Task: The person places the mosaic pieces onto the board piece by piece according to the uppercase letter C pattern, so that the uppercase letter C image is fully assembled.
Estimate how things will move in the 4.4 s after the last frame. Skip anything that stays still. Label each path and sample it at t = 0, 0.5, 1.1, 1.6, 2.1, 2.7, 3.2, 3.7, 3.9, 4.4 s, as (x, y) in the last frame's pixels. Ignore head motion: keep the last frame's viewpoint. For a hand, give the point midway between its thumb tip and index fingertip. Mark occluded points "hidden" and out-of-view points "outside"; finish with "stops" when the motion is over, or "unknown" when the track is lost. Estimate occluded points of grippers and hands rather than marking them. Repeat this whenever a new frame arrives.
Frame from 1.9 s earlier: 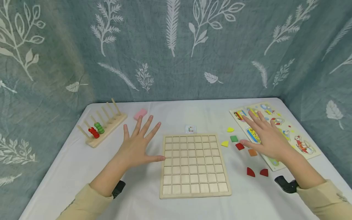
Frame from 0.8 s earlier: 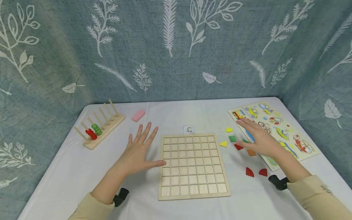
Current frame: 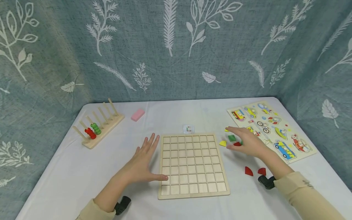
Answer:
yellow quarter-circle mosaic piece: (223, 144) (223, 144) (223, 144) (223, 144) (223, 143) (224, 140) (222, 139) (213, 139) (211, 138) (203, 140)
right hand: (218, 137) (215, 140) (215, 143) (214, 143) (215, 143) (215, 139) (213, 138) (206, 138) (203, 138) (195, 138)

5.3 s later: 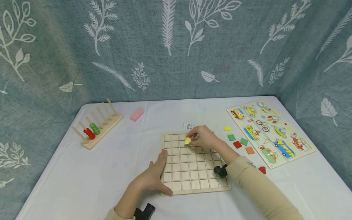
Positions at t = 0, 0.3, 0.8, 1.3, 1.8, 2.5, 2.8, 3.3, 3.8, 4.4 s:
right hand: (181, 140) (178, 141) (176, 142) (176, 143) (176, 143) (176, 143) (176, 143) (180, 139) (190, 136) (208, 137)

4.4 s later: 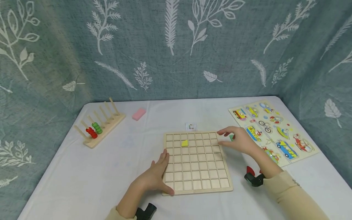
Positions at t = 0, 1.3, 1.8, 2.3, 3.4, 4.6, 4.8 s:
red square mosaic piece: (239, 145) (239, 145) (239, 145) (239, 145) (235, 143) (209, 140) (205, 140)
right hand: (210, 137) (227, 145) (229, 144) (229, 144) (226, 142) (201, 140) (197, 140)

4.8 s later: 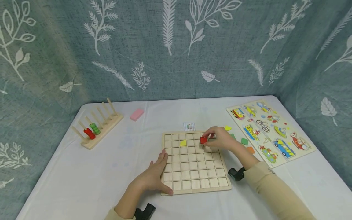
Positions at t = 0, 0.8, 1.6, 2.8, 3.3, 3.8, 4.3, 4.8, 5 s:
red square mosaic piece: (203, 140) (193, 141) (190, 142) stops
right hand: (196, 140) (185, 141) (183, 142) (183, 142) (184, 140) (189, 137) (196, 133) (206, 129) (211, 128)

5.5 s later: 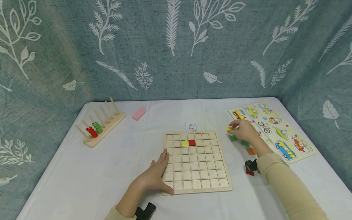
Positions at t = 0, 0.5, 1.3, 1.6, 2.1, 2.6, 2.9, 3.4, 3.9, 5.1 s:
yellow quarter-circle mosaic piece: (229, 129) (228, 129) (229, 129) (228, 129) (230, 129) (229, 131) (228, 133) (223, 135) (219, 135) (204, 139)
right hand: (220, 129) (220, 129) (220, 129) (220, 130) (220, 130) (219, 131) (218, 133) (213, 136) (209, 136) (196, 139)

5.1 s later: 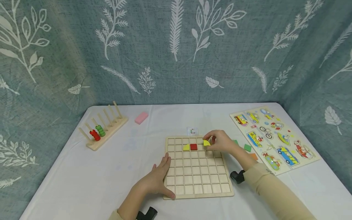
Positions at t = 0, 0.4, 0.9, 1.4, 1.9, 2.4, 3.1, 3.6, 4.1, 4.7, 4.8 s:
yellow quarter-circle mosaic piece: (206, 143) (204, 144) (201, 146) stops
right hand: (197, 143) (195, 145) (193, 146) (193, 146) (193, 147) (193, 146) (199, 143) (207, 143) (215, 143) (222, 142) (222, 142)

